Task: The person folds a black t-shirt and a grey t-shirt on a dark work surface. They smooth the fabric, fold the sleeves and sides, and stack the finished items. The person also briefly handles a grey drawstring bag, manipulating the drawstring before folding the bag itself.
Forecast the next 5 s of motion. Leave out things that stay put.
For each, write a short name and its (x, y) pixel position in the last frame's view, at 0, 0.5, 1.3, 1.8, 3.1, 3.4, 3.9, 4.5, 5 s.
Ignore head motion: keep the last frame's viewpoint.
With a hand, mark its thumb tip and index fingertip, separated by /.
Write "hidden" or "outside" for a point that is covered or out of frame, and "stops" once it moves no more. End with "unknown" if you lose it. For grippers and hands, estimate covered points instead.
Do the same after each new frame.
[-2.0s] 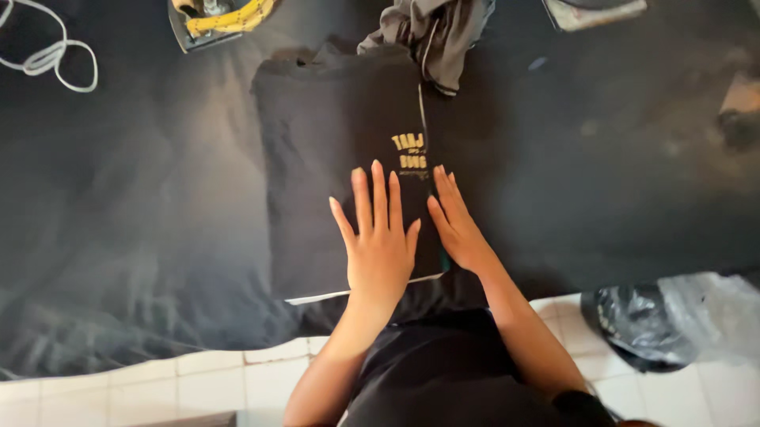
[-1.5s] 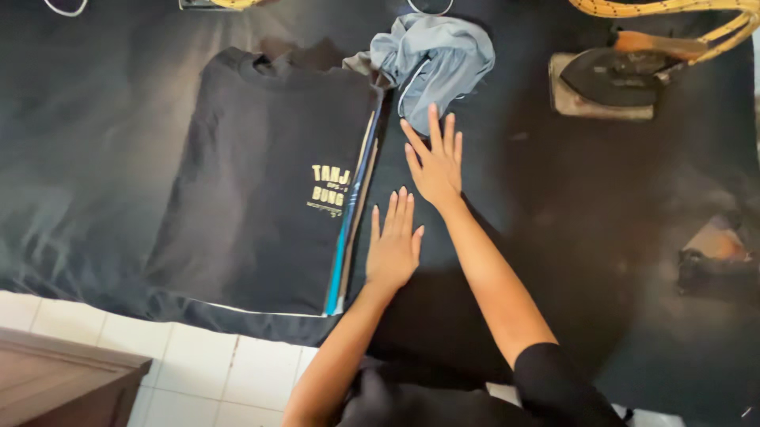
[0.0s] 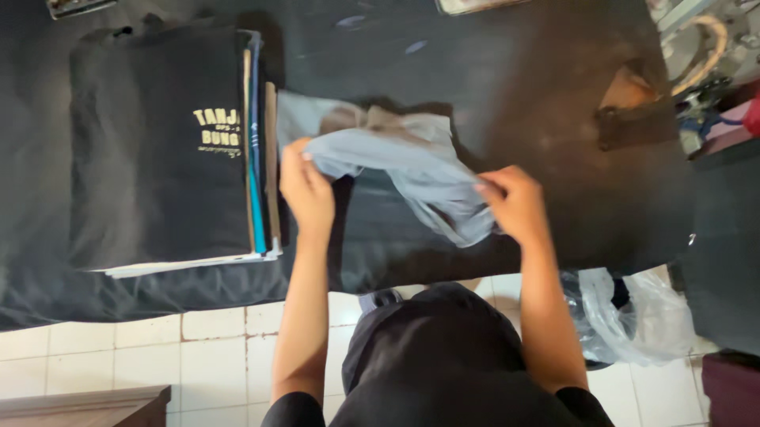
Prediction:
grey fabric garment with white-edged opening: (398, 160) (435, 168) (515, 146) (453, 167) (466, 163) (468, 163) (470, 163) (476, 165) (466, 169)
left hand: (306, 154)/(314, 144) (388, 140)/(359, 105) (396, 146)/(408, 120) (502, 175)/(503, 161) (528, 181)/(531, 159) (520, 181)/(522, 164) (523, 183)/(528, 167) (533, 168)/(540, 159) (524, 174)/(538, 155)
right hand: (483, 187)/(483, 171) (561, 103)/(586, 63) (655, 72)/(652, 70) (538, 178)/(534, 170) (530, 185)/(538, 165) (528, 185)/(531, 169) (534, 181)/(538, 176) (548, 176)/(549, 177) (539, 172)/(543, 174)

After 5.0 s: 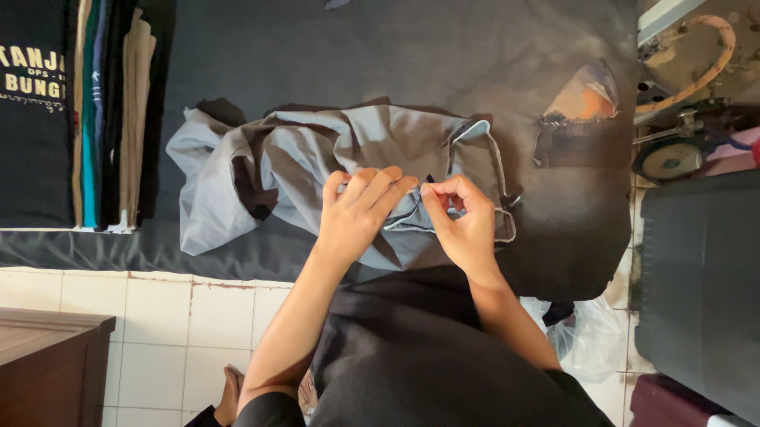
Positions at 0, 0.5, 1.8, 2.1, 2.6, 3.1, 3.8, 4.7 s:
left hand: (393, 195)/(407, 177) (365, 161)/(369, 153) (391, 212)/(406, 181) (389, 202)/(403, 183) (394, 200)/(407, 177) (411, 199)/(415, 174) (417, 199)/(416, 174) (394, 196)/(407, 176)
right hand: (425, 191)/(430, 195) (408, 212)/(412, 193) (417, 192)/(426, 196) (416, 192)/(423, 201) (428, 188)/(426, 192) (421, 187)/(425, 190) (434, 185)/(435, 189) (428, 188)/(434, 196)

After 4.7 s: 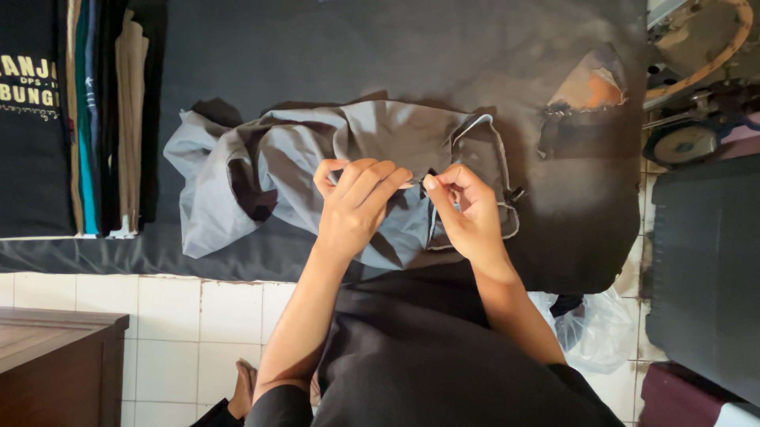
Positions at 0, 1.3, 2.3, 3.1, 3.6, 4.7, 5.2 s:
grey fabric garment with white-edged opening: (342, 176) (342, 177) (339, 178) (338, 164) (346, 161) stops
left hand: (391, 192)/(403, 172) (390, 174)/(401, 165) (383, 169)/(401, 153) (361, 174)/(361, 157) (367, 186)/(368, 171) (373, 190)/(377, 176) (369, 193)/(379, 178)
right hand: (426, 183)/(432, 191) (426, 180)/(432, 188) (421, 171)/(425, 181) (469, 162)/(478, 137) (388, 185)/(389, 180) (396, 190)/(401, 183) (399, 183)/(410, 187)

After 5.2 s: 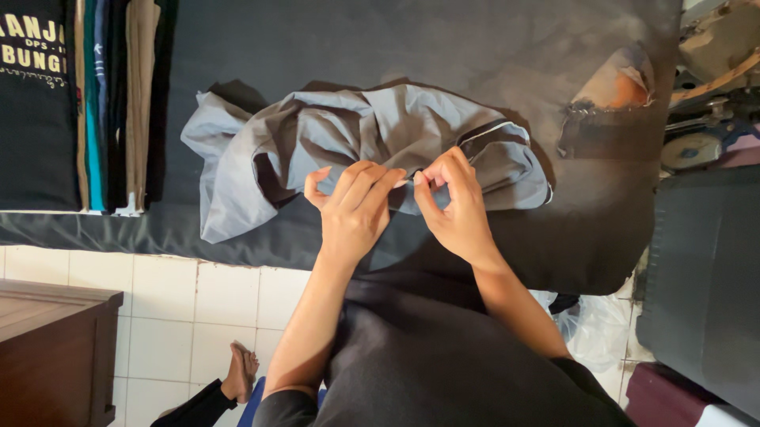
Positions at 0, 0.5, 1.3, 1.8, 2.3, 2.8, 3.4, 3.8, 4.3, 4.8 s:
left hand: (385, 186)/(397, 171) (416, 193)/(411, 163) (427, 183)/(420, 173) (407, 189)/(409, 167) (385, 175)/(389, 174) (430, 184)/(434, 151) (412, 186)/(417, 166) (395, 177)/(398, 176) (384, 173)/(389, 164) (417, 174)/(421, 154)
right hand: (416, 177)/(427, 182) (419, 178)/(434, 181) (418, 186)/(428, 187) (430, 176)/(440, 180) (428, 175)/(440, 183) (428, 177)/(438, 183) (437, 172)/(449, 179) (427, 175)/(438, 182) (435, 170)/(447, 181) (422, 184)/(436, 157)

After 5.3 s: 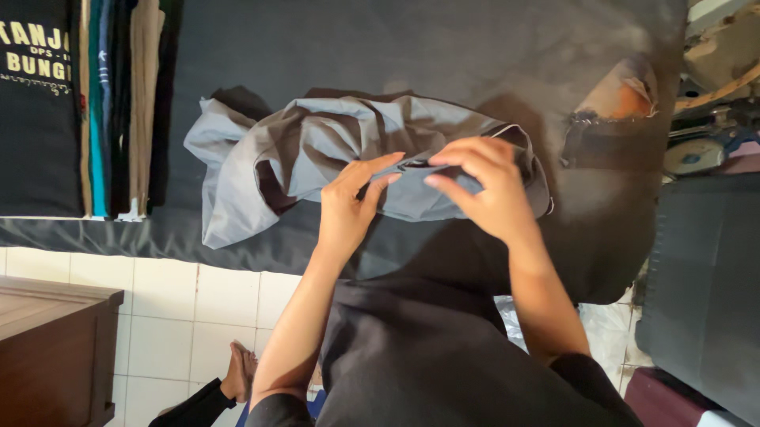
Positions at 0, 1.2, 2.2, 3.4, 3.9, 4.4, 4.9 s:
left hand: (392, 178)/(394, 154) (388, 187)/(399, 170) (422, 194)/(419, 178) (411, 192)/(409, 172) (393, 194)/(404, 189) (401, 194)/(407, 191) (403, 194)/(407, 187)
right hand: (429, 182)/(438, 164) (423, 177)/(425, 160) (428, 189)/(436, 183) (434, 185)/(428, 174) (438, 176)/(434, 171) (432, 188)/(428, 171) (426, 191)/(424, 177)

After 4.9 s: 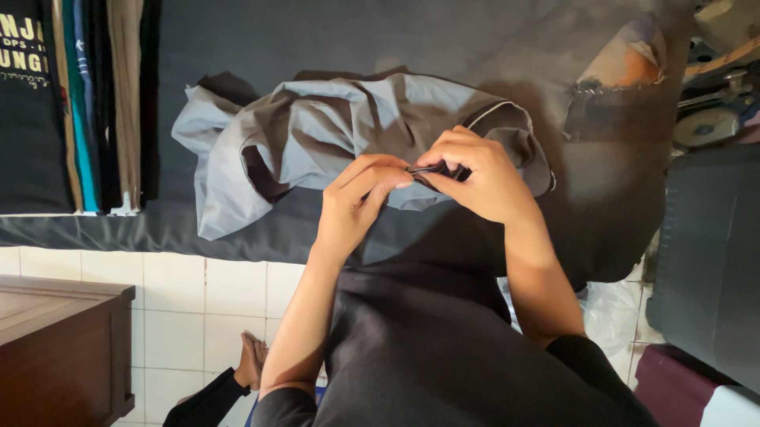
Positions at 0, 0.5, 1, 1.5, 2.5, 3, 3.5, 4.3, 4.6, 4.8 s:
left hand: (398, 183)/(402, 175) (403, 180)/(394, 162) (405, 186)/(401, 163) (398, 191)/(399, 174) (399, 195)/(406, 176) (387, 197)/(403, 176) (405, 188)/(418, 165) (398, 191)/(414, 171) (417, 187)/(419, 150) (427, 181)/(438, 154)
right hand: (422, 179)/(420, 164) (425, 174)/(438, 164) (423, 181)/(419, 168) (421, 182)/(424, 168) (420, 187)/(427, 181) (436, 175)/(450, 177) (429, 185)/(439, 179) (433, 184)/(441, 180) (439, 175)/(446, 172) (431, 173)/(440, 163)

